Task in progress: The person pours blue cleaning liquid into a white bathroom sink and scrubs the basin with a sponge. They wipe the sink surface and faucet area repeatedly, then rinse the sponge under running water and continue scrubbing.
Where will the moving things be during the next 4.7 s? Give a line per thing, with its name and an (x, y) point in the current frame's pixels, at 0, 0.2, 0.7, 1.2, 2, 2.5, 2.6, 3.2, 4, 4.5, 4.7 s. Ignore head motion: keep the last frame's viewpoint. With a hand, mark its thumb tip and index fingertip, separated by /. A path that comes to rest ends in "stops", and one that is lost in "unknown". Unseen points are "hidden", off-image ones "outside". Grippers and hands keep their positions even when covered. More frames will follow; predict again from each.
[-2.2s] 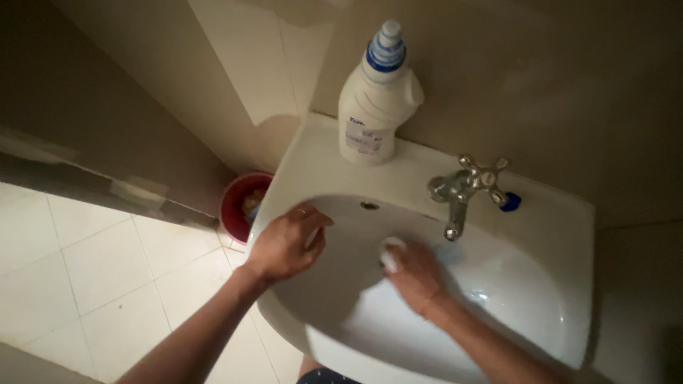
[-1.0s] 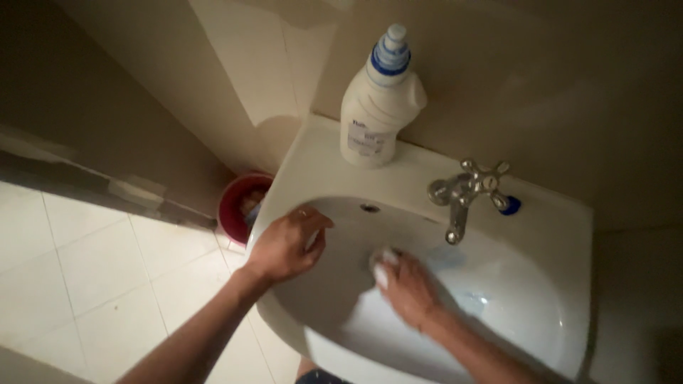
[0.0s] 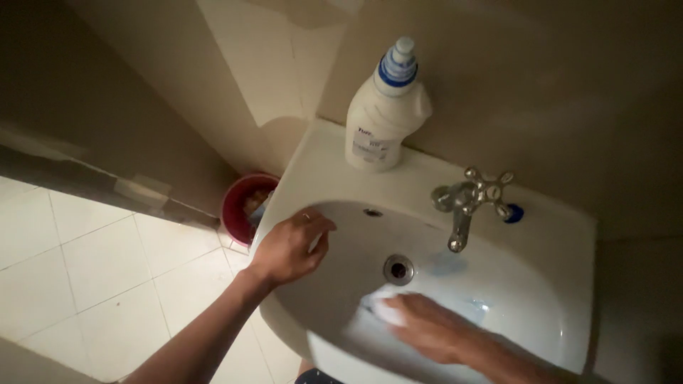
white scrub brush with dark scouring pad: (387, 308) (376, 303) (354, 323) (344, 329) (440, 352) (411, 341) (365, 325) (306, 312) (297, 319) (307, 322) (333, 329)
left hand: (324, 238)/(332, 228) (326, 239)/(334, 228) (325, 238)/(334, 228) (326, 238)/(336, 228) (325, 239)/(333, 229) (321, 237)/(329, 226) (318, 232)/(328, 222) (299, 209)/(317, 198) (270, 173)/(299, 171) (290, 185)/(318, 185) (292, 188)/(318, 189)
right hand: (397, 325)/(392, 298) (377, 320)/(376, 295) (350, 324)/(347, 309) (338, 323)/(333, 308) (422, 344)/(417, 331) (396, 337)/(390, 319) (356, 322)/(353, 307) (301, 277)/(316, 275) (296, 297)/(302, 297) (304, 293)/(321, 293) (330, 320)/(336, 326)

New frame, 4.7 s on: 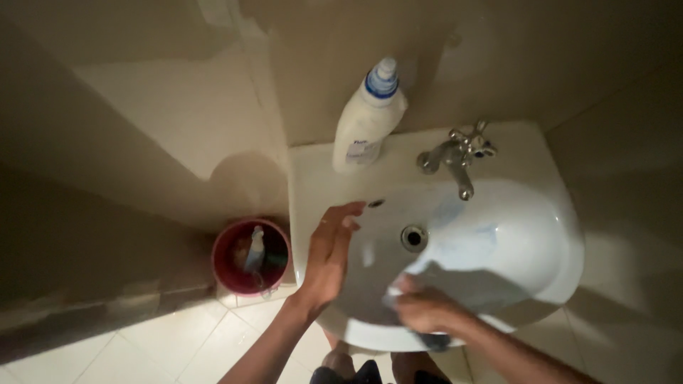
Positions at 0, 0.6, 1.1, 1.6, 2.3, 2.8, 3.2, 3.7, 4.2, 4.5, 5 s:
white scrub brush with dark scouring pad: (411, 311) (478, 287) (388, 291) (362, 242) (363, 271) (372, 252) (357, 258) (359, 273) (367, 223) (370, 224) (390, 213)
left hand: (347, 219)/(361, 206) (353, 217)/(367, 208) (350, 203)/(358, 192) (346, 211)/(354, 197) (343, 208)/(352, 196) (339, 208)/(351, 197) (344, 206)/(353, 196) (345, 196)/(356, 187) (346, 198)/(357, 188) (336, 199)/(349, 189) (321, 202)/(336, 196)
right hand: (406, 306)/(410, 308) (442, 289)/(441, 275) (380, 284)/(370, 267) (364, 271)/(351, 252) (373, 291)/(361, 279) (374, 280)/(353, 269) (368, 277)/(354, 267) (391, 288)/(358, 279) (361, 235)/(361, 219) (368, 230)/(373, 217) (384, 215)/(390, 216)

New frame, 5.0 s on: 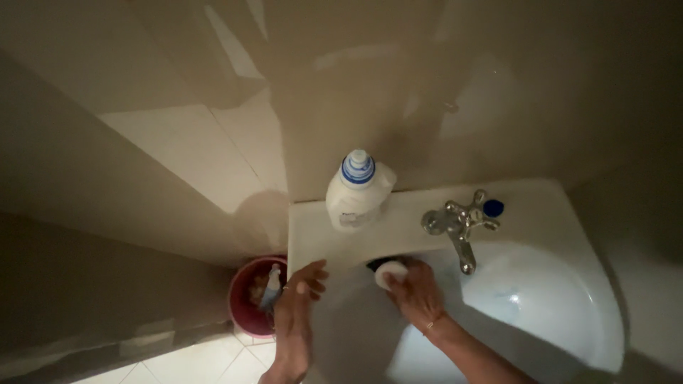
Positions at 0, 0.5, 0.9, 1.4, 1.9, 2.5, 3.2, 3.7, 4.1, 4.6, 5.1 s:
white scrub brush with dark scouring pad: (390, 273) (390, 272) (390, 274) (397, 268) (410, 268) (407, 270) (407, 282) (474, 330) (453, 306) (480, 280) (495, 322)
left hand: (299, 279)/(322, 265) (328, 278)/(348, 265) (354, 274)/(371, 262) (357, 275)/(373, 265) (355, 271)/(372, 261) (368, 283)/(380, 270) (383, 291)/(391, 276) (523, 284)/(501, 236) (485, 246)/(465, 213) (432, 264)/(424, 242) (440, 272)/(440, 262)
right hand: (382, 277)/(390, 275) (384, 278)/(389, 273) (384, 284)/(380, 274) (394, 278)/(405, 268) (403, 271)/(407, 262) (403, 277)/(402, 260) (424, 297)/(398, 291) (456, 320)/(445, 296) (454, 330)/(446, 298) (498, 296)/(472, 274) (498, 345)/(479, 306)

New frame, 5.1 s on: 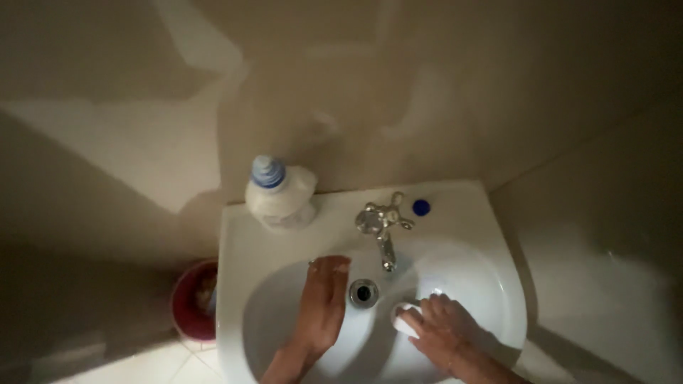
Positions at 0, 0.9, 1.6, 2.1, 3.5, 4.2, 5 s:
white scrub brush with dark scouring pad: (409, 319) (460, 307) (391, 353) (401, 346) (489, 290) (465, 271) (437, 261)
left hand: (340, 274)/(345, 264) (368, 288)/(370, 291) (372, 284)/(374, 289) (390, 291)/(391, 298) (437, 286)/(442, 288) (412, 283)/(416, 284) (393, 292)/(397, 291)
right hand: (411, 340)/(395, 304) (436, 327)/(441, 309) (387, 344)/(385, 347) (394, 359)/(396, 340) (488, 314)/(480, 285) (471, 284)/(450, 276) (438, 281)/(425, 269)

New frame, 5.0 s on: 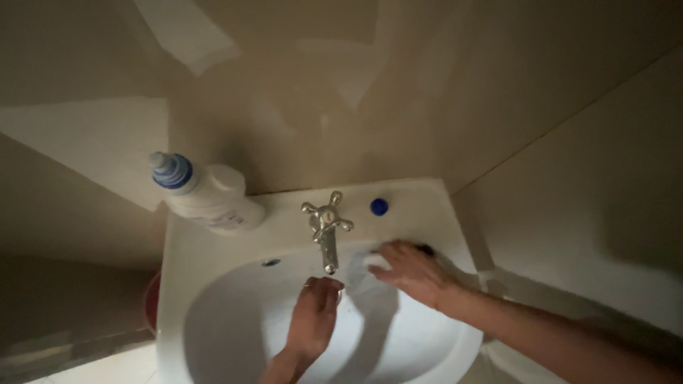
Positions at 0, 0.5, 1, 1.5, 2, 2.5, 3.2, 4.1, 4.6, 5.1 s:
white scrub brush with dark scouring pad: (388, 259) (396, 270) (403, 256) (398, 273) (412, 261) (389, 265) (411, 264) (385, 283) (376, 290) (396, 337)
left hand: (329, 289)/(337, 289) (329, 286)/(335, 287) (335, 275)/(341, 281) (335, 275)/(341, 278) (337, 278)/(345, 281) (353, 277)/(360, 283) (334, 277)/(342, 280) (333, 278)/(341, 278) (333, 290)/(341, 289) (337, 300)/(340, 293)
right hand: (387, 280)/(376, 267) (409, 285)/(383, 260) (409, 278)/(384, 256) (402, 289)/(379, 264) (417, 287)/(391, 260) (396, 280)/(371, 265) (427, 287)/(389, 270) (395, 308)/(379, 292) (390, 293)/(363, 277) (402, 349)/(394, 323)

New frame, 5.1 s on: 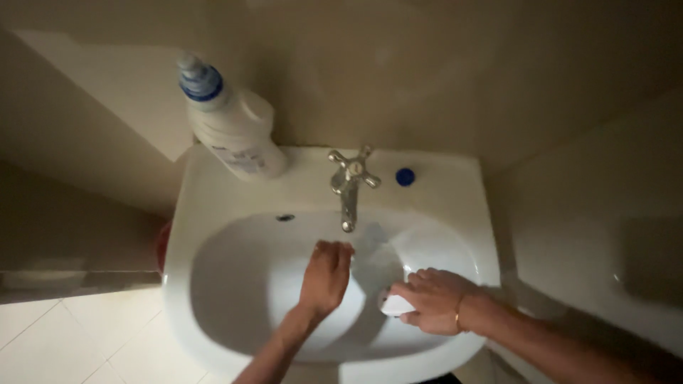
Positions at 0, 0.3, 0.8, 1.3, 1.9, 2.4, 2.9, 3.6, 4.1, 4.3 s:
white scrub brush with dark scouring pad: (400, 303) (416, 321) (411, 329) (409, 316) (305, 332) (387, 252) (364, 262) (380, 239) (359, 241) (379, 244)
left hand: (346, 259)/(349, 253) (354, 251)/(358, 254) (354, 256)/(356, 263) (348, 260)/(352, 262) (335, 248)/(343, 250) (319, 242)/(323, 240) (311, 236)/(315, 239) (318, 235)/(319, 247) (312, 239)/(320, 240) (312, 241)/(318, 240)
right hand: (405, 315)/(399, 290) (419, 326)/(415, 312) (419, 334)/(406, 318) (411, 331)/(400, 314) (301, 345)/(304, 325) (399, 271)/(378, 249) (380, 280)/(355, 259) (387, 263)/(371, 233) (356, 241)/(372, 249) (358, 238)/(372, 249)

